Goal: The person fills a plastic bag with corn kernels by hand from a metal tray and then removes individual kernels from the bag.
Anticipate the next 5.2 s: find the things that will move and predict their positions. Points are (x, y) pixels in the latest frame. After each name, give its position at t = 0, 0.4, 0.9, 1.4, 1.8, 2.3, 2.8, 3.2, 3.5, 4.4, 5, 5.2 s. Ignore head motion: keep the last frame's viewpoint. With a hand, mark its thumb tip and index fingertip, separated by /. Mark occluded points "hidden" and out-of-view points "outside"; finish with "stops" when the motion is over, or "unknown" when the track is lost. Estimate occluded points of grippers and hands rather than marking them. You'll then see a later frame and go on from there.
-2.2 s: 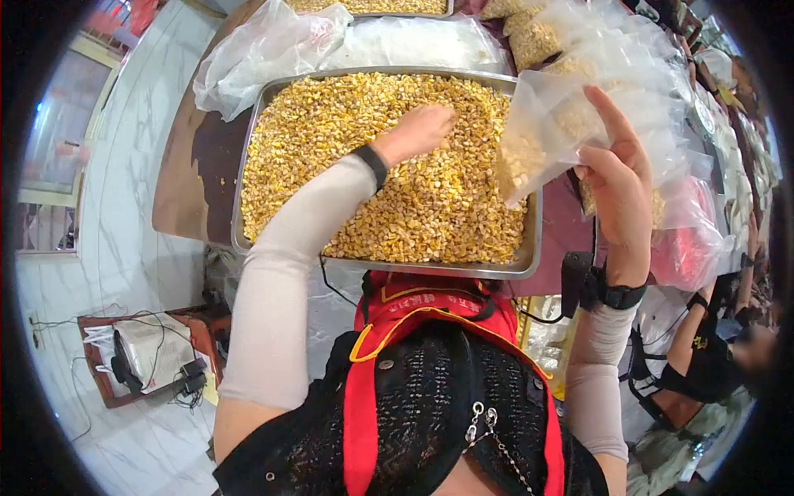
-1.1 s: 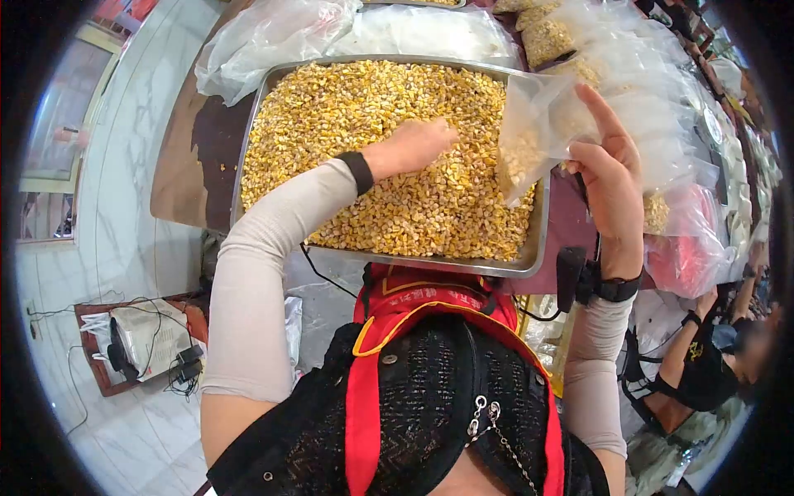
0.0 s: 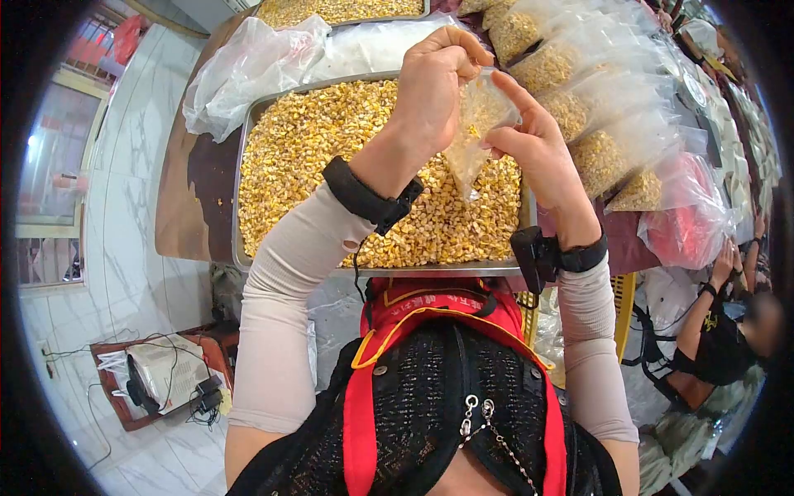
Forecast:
clear plastic bag of corn kernels: (479, 126) (474, 119) (506, 110) (555, 114) (550, 125) (565, 148) (579, 189) (550, 173) (563, 169) (567, 194) (538, 158) (510, 133)
left hand: (465, 65)/(480, 48) (410, 35)/(412, 20) (438, 208)/(459, 197) (481, 183)/(490, 172) (426, 144)/(435, 137) (477, 146)/(490, 129) (472, 101)/(477, 93) (469, 133)/(479, 121) (469, 177)/(482, 155) (488, 194)/(505, 171) (446, 210)/(464, 198) (448, 211)/(462, 197)
right hand: (490, 137)/(494, 81) (514, 112)/(511, 63) (559, 100)/(560, 57) (604, 117)/(597, 68) (593, 127)/(594, 81) (603, 173)/(604, 111) (617, 213)/(623, 148) (587, 197)/(588, 130) (603, 195)/(602, 132) (620, 217)/(629, 152) (584, 167)/(584, 111) (556, 138)/(556, 86)

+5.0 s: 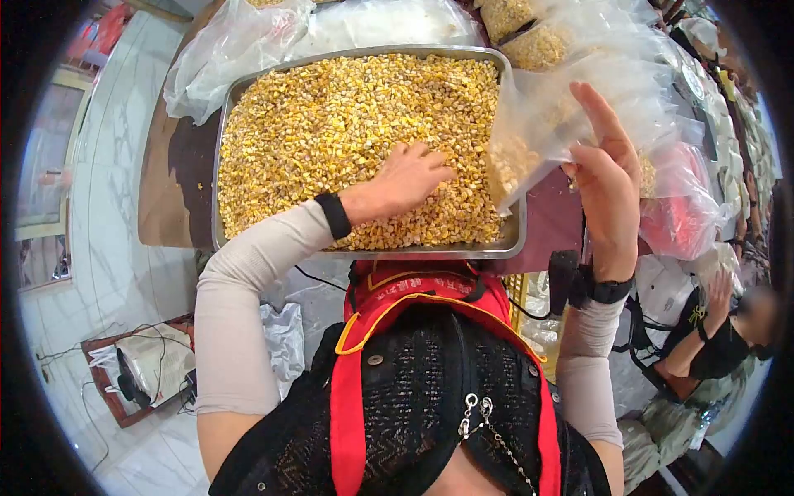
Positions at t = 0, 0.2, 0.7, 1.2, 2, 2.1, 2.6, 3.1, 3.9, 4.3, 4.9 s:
clear plastic bag of corn kernels: (531, 136) (500, 109) (490, 107) (493, 105) (481, 112) (479, 109) (484, 110) (488, 110) (474, 121) (474, 117) (491, 106)
handful of corn kernels: hidden hidden hidden hidden hidden hidden hidden (377, 132) (469, 51) (393, 42) hidden
left hand: (431, 190)/(450, 178) (433, 191)/(448, 177) (445, 200)/(459, 188) (393, 127)/(401, 132) (470, 21)/(487, 39) (447, 2)/(462, 24) (431, 214)/(441, 195) (376, 109)/(388, 112) (463, 4)/(470, 40) (389, 9)/(394, 28) (445, 168)/(441, 158)
right hand: (581, 147)/(582, 89) (551, 115)/(552, 62) (528, 112)/(528, 61) (527, 119)/(530, 68) (489, 122)/(493, 64) (490, 119)/(495, 65) (524, 108)/(525, 62) (522, 123)/(526, 71) (481, 137)/(486, 76) (508, 130)/(518, 73) (539, 116)/(543, 61)

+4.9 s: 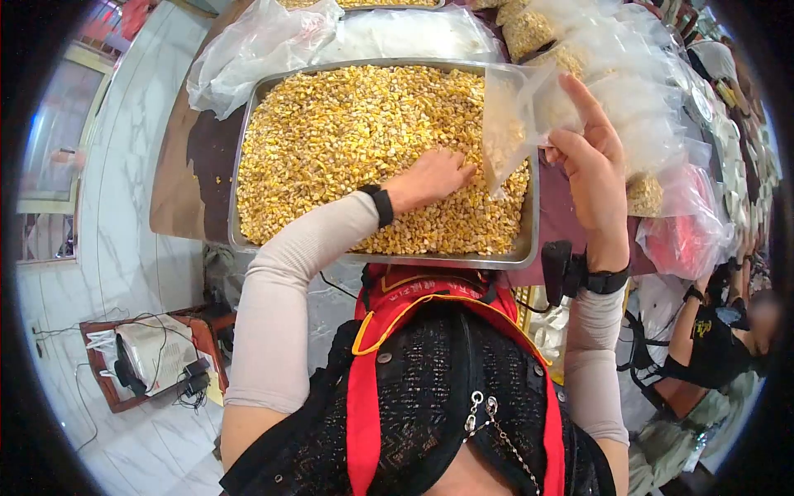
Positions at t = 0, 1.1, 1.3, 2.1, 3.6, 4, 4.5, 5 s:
clear plastic bag of corn kernels: (516, 122) (495, 137) (497, 140) (508, 142) (491, 133) stops
left hand: (464, 179)/(461, 170) (473, 33)/(486, 52) (491, 45)/(498, 65) (446, 124)/(446, 113) (459, 39)/(477, 57) (363, 143)/(363, 145) (423, 129)/(417, 125) (435, 145)/(430, 138)
right hand: (560, 133)/(564, 83) (505, 150)/(516, 93) (499, 159)/(512, 98) (547, 156)/(556, 108) (508, 157)/(517, 100) (520, 154)/(529, 99) stops

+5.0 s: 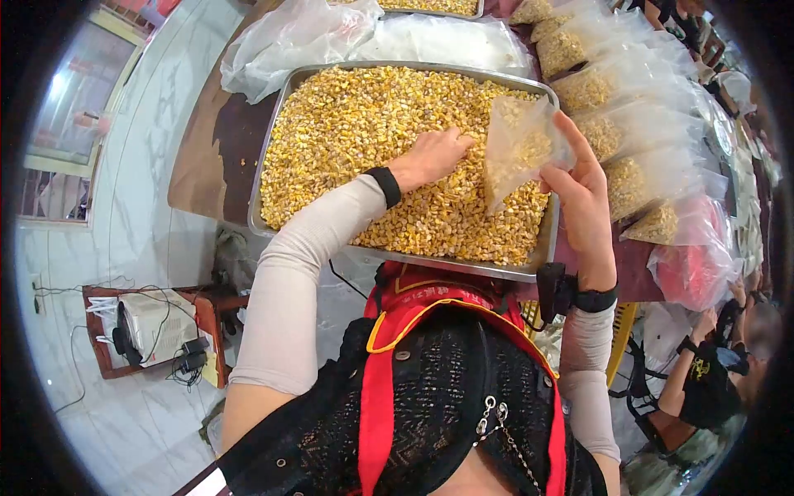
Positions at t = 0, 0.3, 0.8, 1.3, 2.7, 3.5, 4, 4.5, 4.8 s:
handful of corn kernels: hidden (427, 124) (517, 73) hidden hidden hidden hidden hidden hidden
handful of corn kernels: hidden hidden hidden hidden (428, 116) (527, 97) hidden hidden hidden
left hand: (463, 151)/(459, 145) (428, 104)/(442, 110) (516, 44)/(532, 50) (536, 88)/(553, 85) (430, 95)/(439, 100) (528, 83)/(540, 72) (539, 99)/(544, 92) (459, 142)/(467, 130) (470, 133)/(486, 127)
right hand: (545, 170)/(557, 117) (544, 173)/(552, 120) (532, 169)/(545, 113) (533, 167)/(548, 112) (554, 167)/(567, 112) (530, 175)/(548, 116) (533, 169)/(548, 114) (570, 170)/(582, 123) (575, 171)/(586, 126)

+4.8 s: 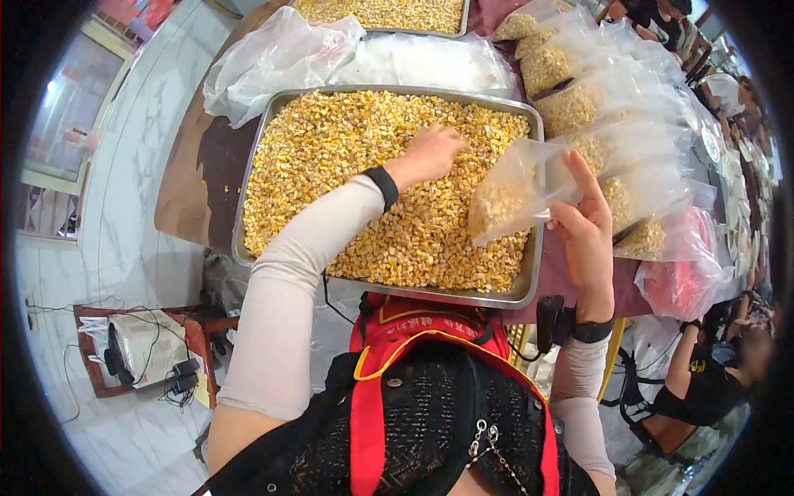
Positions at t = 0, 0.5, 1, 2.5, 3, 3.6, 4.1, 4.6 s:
clear plastic bag of corn kernels: (514, 188) (514, 185) (509, 192) (503, 199) (492, 179) stops
left hand: (451, 160)/(467, 153) (468, 140)/(469, 130) (462, 151)/(458, 140) (457, 182)/(456, 173) (372, 130)/(384, 129) (491, 90)/(498, 128) (399, 88)/(409, 111) (428, 198)/(445, 185)
right hand: (556, 206)/(569, 156) (552, 206)/(567, 153) (546, 220)/(559, 163) (538, 229)/(548, 171) (514, 207)/(521, 148) (490, 206)/(500, 137) (502, 208)/(513, 144) (509, 217)/(517, 151)

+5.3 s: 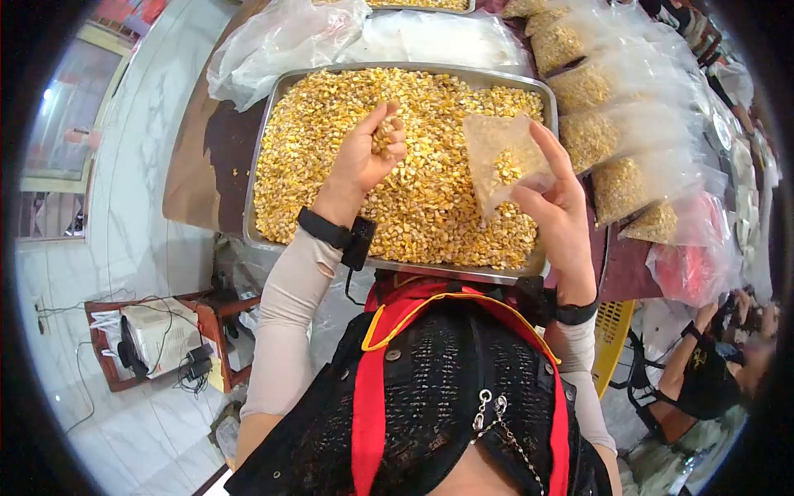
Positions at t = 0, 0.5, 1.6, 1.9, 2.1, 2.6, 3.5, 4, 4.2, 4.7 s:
clear plastic bag of corn kernels: (501, 157) (510, 170) (497, 159) (497, 161) (498, 162) (494, 164) (504, 177) (515, 163) stops
left hand: (379, 105)/(394, 106) (507, 64)/(509, 122) (438, 183)/(447, 172) (398, 139)/(391, 134) (419, 152)/(417, 141) (396, 104)/(418, 104) (508, 86)/(507, 121) (426, 149)/(427, 143) (443, 222)/(461, 207) (403, 170)/(400, 155)
right hand: (521, 194)/(535, 127) (510, 195)/(522, 127) (518, 193)/(527, 133) (517, 196)/(523, 136) (519, 196)/(524, 137) (514, 198)/(520, 135) (506, 196)/(517, 129) (538, 194)/(549, 131) stops

